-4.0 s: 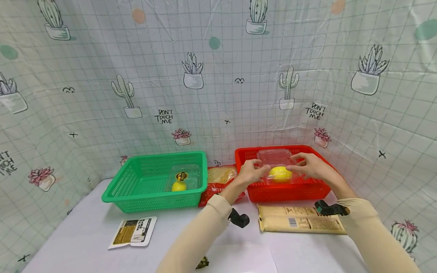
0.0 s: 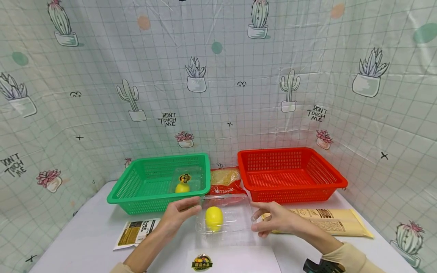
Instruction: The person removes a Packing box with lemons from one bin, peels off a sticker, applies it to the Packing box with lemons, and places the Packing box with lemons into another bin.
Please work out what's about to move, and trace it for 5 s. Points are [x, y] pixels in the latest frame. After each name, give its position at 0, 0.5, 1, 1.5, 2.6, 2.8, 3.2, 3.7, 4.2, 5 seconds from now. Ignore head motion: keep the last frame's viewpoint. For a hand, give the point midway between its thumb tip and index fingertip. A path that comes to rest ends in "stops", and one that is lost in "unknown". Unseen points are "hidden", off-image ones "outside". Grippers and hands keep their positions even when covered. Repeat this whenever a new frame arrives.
left hand: [202, 201] [205, 208] [205, 210] [205, 211] [199, 231] [199, 247] [202, 263] [200, 266] stops
right hand: [252, 214] [252, 216] [252, 218] [252, 217] [247, 234] [233, 251] [215, 262] [206, 262] [205, 264] [207, 256]

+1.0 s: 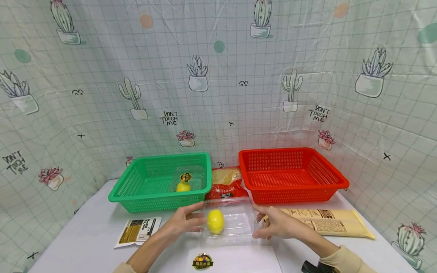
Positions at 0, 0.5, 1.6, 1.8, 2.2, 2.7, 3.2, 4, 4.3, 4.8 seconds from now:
black and gold sticker: [203, 262] [203, 262] [203, 262] [203, 262] [203, 262] [203, 262] [202, 264] [203, 267] [210, 250] [225, 222]
left hand: [206, 209] [206, 210] [200, 231] [200, 246] [202, 262] [201, 265] [202, 265] [202, 265] [203, 265] [215, 227]
right hand: [253, 217] [253, 217] [248, 234] [234, 250] [216, 261] [207, 261] [205, 263] [207, 255] [215, 242] [230, 217]

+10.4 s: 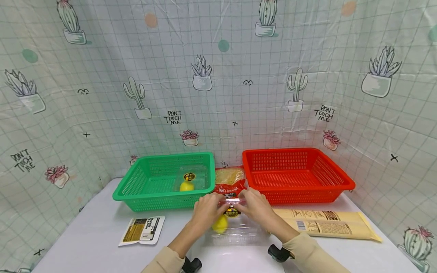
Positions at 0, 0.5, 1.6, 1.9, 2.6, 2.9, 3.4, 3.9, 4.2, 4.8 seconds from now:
left hand: [230, 202] [229, 202] [229, 203] [229, 203] [230, 206] [228, 204] [227, 203] [225, 205] [218, 206] [210, 206]
right hand: [238, 202] [238, 202] [238, 203] [237, 201] [236, 205] [239, 204] [240, 204] [240, 206] [245, 209] [257, 220]

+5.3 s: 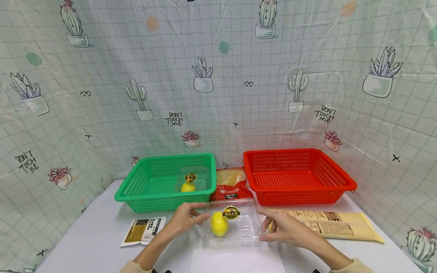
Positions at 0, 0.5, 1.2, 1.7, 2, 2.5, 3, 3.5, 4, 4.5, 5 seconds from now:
clear plastic box with lemon: [231, 223] [232, 216] [222, 198] [204, 188] [191, 181] [181, 177] [167, 174] [161, 171] [158, 176] [158, 178] [156, 183]
black and gold sticker: [231, 213] [231, 207] [221, 189] [201, 176] [191, 171] [177, 168] [162, 162] [155, 160] [156, 167] [156, 172] [156, 176]
left hand: [211, 209] [209, 203] [196, 183] [176, 173] [166, 172] [161, 176] [150, 172] [146, 171] [146, 178] [148, 182] [148, 184]
right hand: [258, 221] [260, 218] [254, 201] [234, 184] [222, 176] [206, 164] [186, 162] [175, 165] [173, 176] [174, 187] [178, 188]

